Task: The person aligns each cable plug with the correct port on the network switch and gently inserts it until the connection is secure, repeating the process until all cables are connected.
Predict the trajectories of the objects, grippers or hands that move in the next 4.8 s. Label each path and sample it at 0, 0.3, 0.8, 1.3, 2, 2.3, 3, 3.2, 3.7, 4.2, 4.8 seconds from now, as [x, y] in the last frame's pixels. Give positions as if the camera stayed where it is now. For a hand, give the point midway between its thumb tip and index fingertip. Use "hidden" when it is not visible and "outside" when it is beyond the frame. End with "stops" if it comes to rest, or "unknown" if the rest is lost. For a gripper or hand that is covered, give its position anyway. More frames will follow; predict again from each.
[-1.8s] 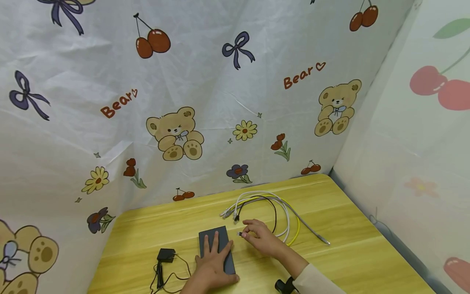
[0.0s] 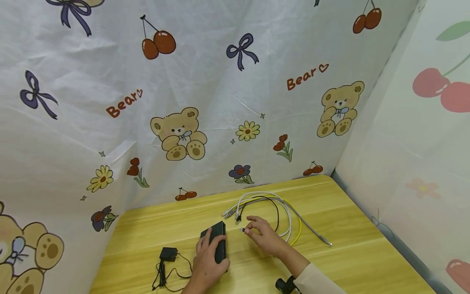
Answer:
left hand: [230, 249] [230, 249] [229, 247] [233, 250] [236, 254] [238, 255] [239, 257] [239, 258] [242, 261] [243, 262] [241, 258]

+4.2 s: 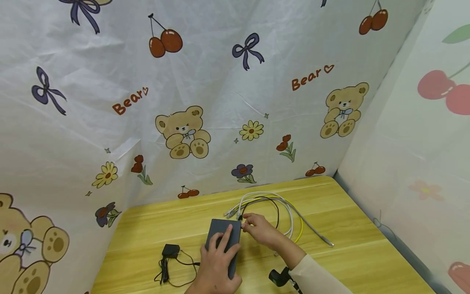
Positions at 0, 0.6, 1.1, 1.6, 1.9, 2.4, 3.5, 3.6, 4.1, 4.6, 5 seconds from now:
dark gray network switch: [224, 245] [222, 245] [222, 245] [223, 248] [221, 246] [220, 244] [219, 246] [219, 246] [221, 249] [216, 254] [216, 254]
right hand: [245, 230] [244, 231] [243, 228] [246, 233] [244, 229] [243, 226] [260, 229] [263, 230] [283, 228] [303, 220] [309, 225]

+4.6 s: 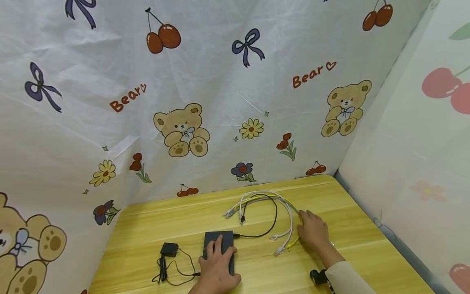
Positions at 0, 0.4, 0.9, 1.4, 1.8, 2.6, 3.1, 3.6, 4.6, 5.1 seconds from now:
gray ethernet cable: [284, 202] [284, 201] [283, 201] [275, 200] [273, 199] [269, 198] [267, 198] [270, 199] [276, 213] [274, 217]
left hand: [242, 264] [242, 266] [242, 266] [246, 263] [257, 260] [259, 253] [250, 256] [249, 258] [243, 244] [245, 246]
right hand: [303, 220] [308, 224] [306, 229] [293, 222] [275, 220] [263, 223] [260, 224] [273, 209] [247, 246] [247, 249]

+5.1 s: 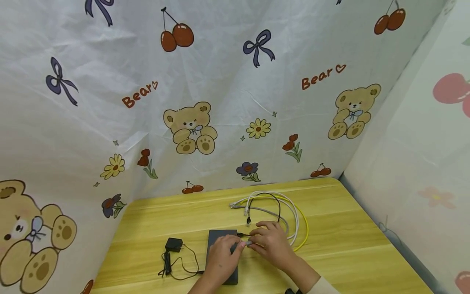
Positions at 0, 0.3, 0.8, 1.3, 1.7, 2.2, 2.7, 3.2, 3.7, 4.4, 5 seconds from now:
dark gray network switch: [213, 253] [213, 253] [213, 253] [213, 253] [213, 253] [213, 253] [227, 248] stops
left hand: [249, 244] [249, 242] [247, 236] [243, 232] [245, 237] [245, 238] [238, 245] [234, 239] stops
right hand: [252, 247] [250, 246] [250, 237] [249, 235] [249, 237] [247, 240] [250, 241] [248, 240] [245, 238] stops

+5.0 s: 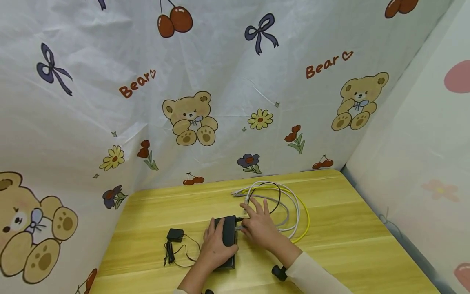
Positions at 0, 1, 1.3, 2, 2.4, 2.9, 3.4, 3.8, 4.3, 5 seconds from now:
left hand: [233, 232] [237, 232] [234, 230] [236, 230] [236, 231] [238, 232] [239, 235] [247, 238] [262, 237] [255, 237]
right hand: [246, 230] [243, 230] [242, 229] [258, 236] [274, 233] [279, 241] [277, 243] [273, 240] [265, 237] [257, 238]

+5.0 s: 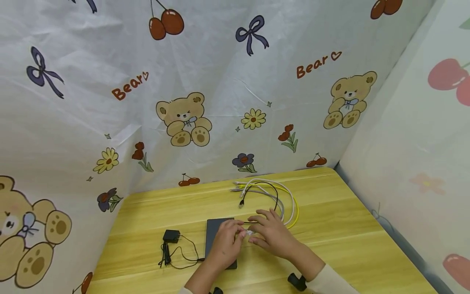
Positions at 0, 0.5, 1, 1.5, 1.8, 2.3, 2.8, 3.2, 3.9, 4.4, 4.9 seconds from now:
left hand: [249, 235] [243, 232] [246, 228] [245, 228] [237, 223] [235, 231] [233, 234] [234, 237] [235, 238] [233, 238] [231, 236]
right hand: [251, 236] [250, 230] [246, 228] [246, 228] [248, 228] [249, 230] [252, 231] stops

